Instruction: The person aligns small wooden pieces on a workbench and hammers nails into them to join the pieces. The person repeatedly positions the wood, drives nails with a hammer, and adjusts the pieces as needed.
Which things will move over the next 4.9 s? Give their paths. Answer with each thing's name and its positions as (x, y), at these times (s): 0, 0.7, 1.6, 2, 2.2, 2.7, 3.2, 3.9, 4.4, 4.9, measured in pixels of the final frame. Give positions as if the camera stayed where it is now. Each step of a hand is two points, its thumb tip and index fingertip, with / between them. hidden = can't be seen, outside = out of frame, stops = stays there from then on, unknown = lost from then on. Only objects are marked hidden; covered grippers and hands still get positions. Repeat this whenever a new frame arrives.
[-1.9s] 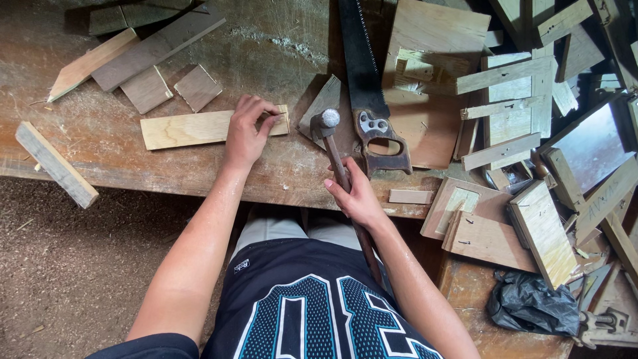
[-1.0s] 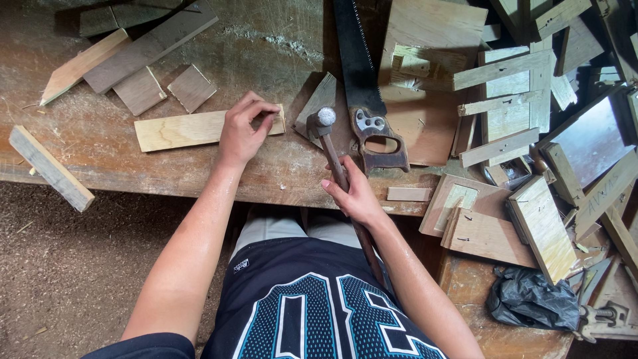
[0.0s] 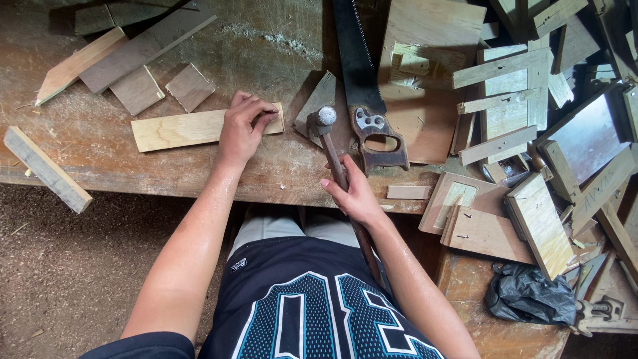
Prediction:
claw hammer: (336, 169) (337, 169) (338, 168) (349, 159) (341, 163) (318, 165) stops
right hand: (321, 182)/(327, 169) (321, 183)/(328, 169) (326, 177)/(328, 175) (331, 171)/(335, 171) (326, 170)/(334, 171) (307, 173)/(316, 173) (304, 170)/(314, 170) stops

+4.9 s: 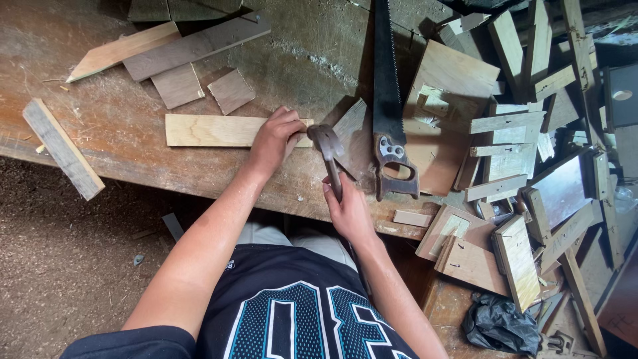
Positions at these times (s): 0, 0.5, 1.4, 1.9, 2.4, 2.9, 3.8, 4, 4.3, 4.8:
claw hammer: (334, 177) (339, 175) (352, 174) (349, 180) (335, 179) (343, 181) (330, 183) (340, 183) stops
left hand: (304, 135)/(304, 131) (302, 136)/(304, 129) (304, 140)/(302, 130) (309, 148)/(304, 132) (305, 141)/(303, 132) stops
right hand: (325, 186)/(328, 182) (329, 182)/(332, 179) (341, 184)/(343, 180) (339, 191)/(339, 182) (327, 189)/(329, 183) (334, 189)/(336, 184) (325, 193)/(326, 184) (330, 193)/(332, 185) stops

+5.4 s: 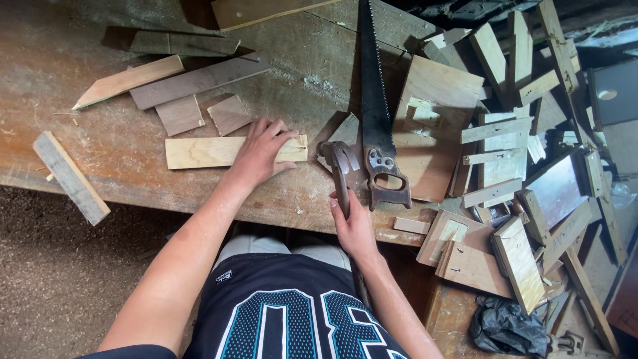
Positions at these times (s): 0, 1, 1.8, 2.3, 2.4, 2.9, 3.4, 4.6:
claw hammer: (341, 189) (365, 194) (364, 195) (368, 192) (375, 191) (363, 195) (369, 192) (371, 191)
pale plywood strip: (236, 151) (283, 151) stops
left hand: (294, 171)/(296, 133) (335, 169)/(342, 134) stops
right hand: (332, 201)/(334, 195) (355, 198)/(356, 193) (355, 199)/(356, 193) (358, 199)/(361, 191) (363, 198)/(366, 188) (355, 203)/(356, 194) (360, 200)/(360, 195) (361, 200)/(363, 197)

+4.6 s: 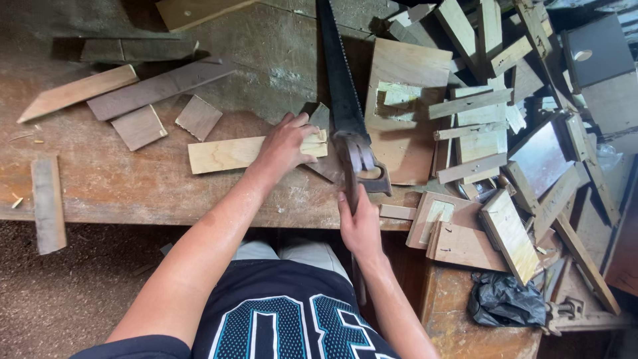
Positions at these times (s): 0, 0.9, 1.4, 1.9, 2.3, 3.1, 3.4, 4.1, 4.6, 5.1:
claw hammer: (352, 186) (352, 189) (353, 192) (364, 190) (359, 190) (345, 186) (351, 184) (352, 182) (355, 183) (372, 183)
left hand: (315, 166)/(317, 131) (314, 164)/(316, 130) (313, 161)/(319, 126) (309, 164)/(312, 147) (308, 158)/(312, 124) (311, 160)/(319, 124) stops
right hand: (342, 197)/(345, 193) (342, 194)/(346, 196) (342, 200)/(345, 201) (353, 197)/(353, 200) (349, 199)/(348, 198) (335, 187)/(340, 188) (339, 189)/(346, 186) (341, 189)/(343, 187) (344, 188)/(349, 187) (359, 188)/(359, 193)

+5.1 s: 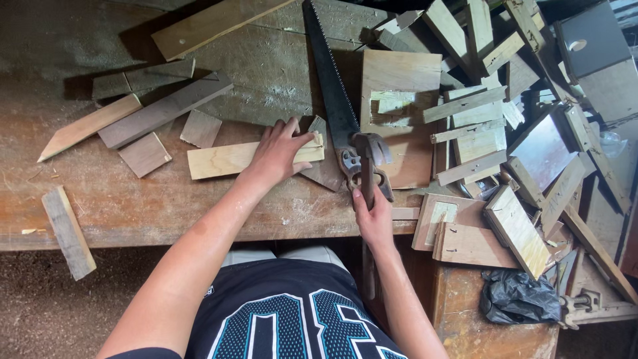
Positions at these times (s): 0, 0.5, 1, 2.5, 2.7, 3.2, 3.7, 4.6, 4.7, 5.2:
claw hammer: (368, 186) (381, 180) (403, 165) (382, 134) (383, 150) (328, 183) (329, 175) (328, 181) (327, 179) (330, 191)
pale plywood strip: (256, 157) (260, 171) (262, 181) (210, 178) (222, 169) (236, 150) (233, 148) (236, 147) (232, 149) (228, 154)
hand saw: (339, 111) (326, 118) (319, 137) (398, 93) (396, 109) stops
left hand: (307, 171)/(312, 134) (306, 179)/(306, 141) (309, 193)/(311, 154) (260, 186)/(262, 151) (272, 173)/(272, 138) (290, 158)/(290, 124) (288, 159)/(288, 121) (288, 158)/(287, 124) (287, 158)/(288, 122) (279, 165)/(284, 127)
right hand: (355, 192)/(357, 197) (363, 185)/(383, 166) (388, 174)/(400, 170) (367, 144)/(390, 133) (367, 148)/(379, 154) (319, 186)/(322, 193) (318, 179)/(324, 182) (318, 184)/(324, 193) (319, 184)/(325, 190) (319, 194)/(326, 205)

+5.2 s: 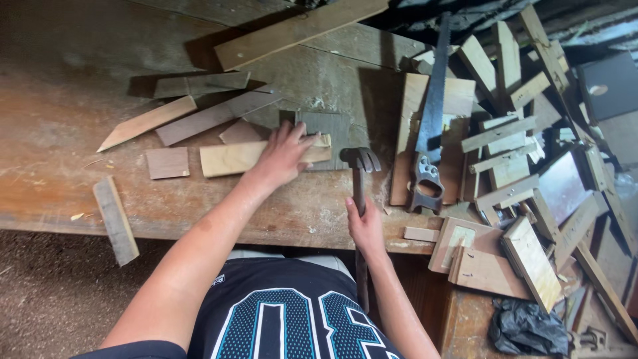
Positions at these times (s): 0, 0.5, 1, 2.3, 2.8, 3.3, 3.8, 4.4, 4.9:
claw hammer: (359, 197) (346, 162) (339, 164) (355, 174) (367, 172) stops
pale plywood strip: (265, 155) (231, 180) (228, 190) (243, 171) (294, 163) (300, 163) (301, 166) (303, 172) (303, 172)
small brown plywood square: (240, 135) (240, 135) (240, 135) hidden (326, 170) (334, 164) (337, 168) (345, 173) (345, 171)
grey wooden board: (324, 141) (312, 146) (310, 141) stops
left hand: (312, 169)/(320, 134) (276, 180)/(269, 143) (274, 195)/(272, 161) (284, 176)/(276, 142) (311, 183)/(313, 149) (314, 174)/(319, 146) (324, 169)/(326, 146) (328, 179)/(329, 156) (328, 171)/(331, 156)
right hand: (347, 200)/(351, 212) (337, 159)/(355, 159) (326, 162)/(350, 153) (344, 173)/(361, 170) (318, 176)/(324, 149) (323, 180)/(336, 143) (324, 175)/(333, 148) (330, 185)/(340, 154) (328, 177)/(346, 158)

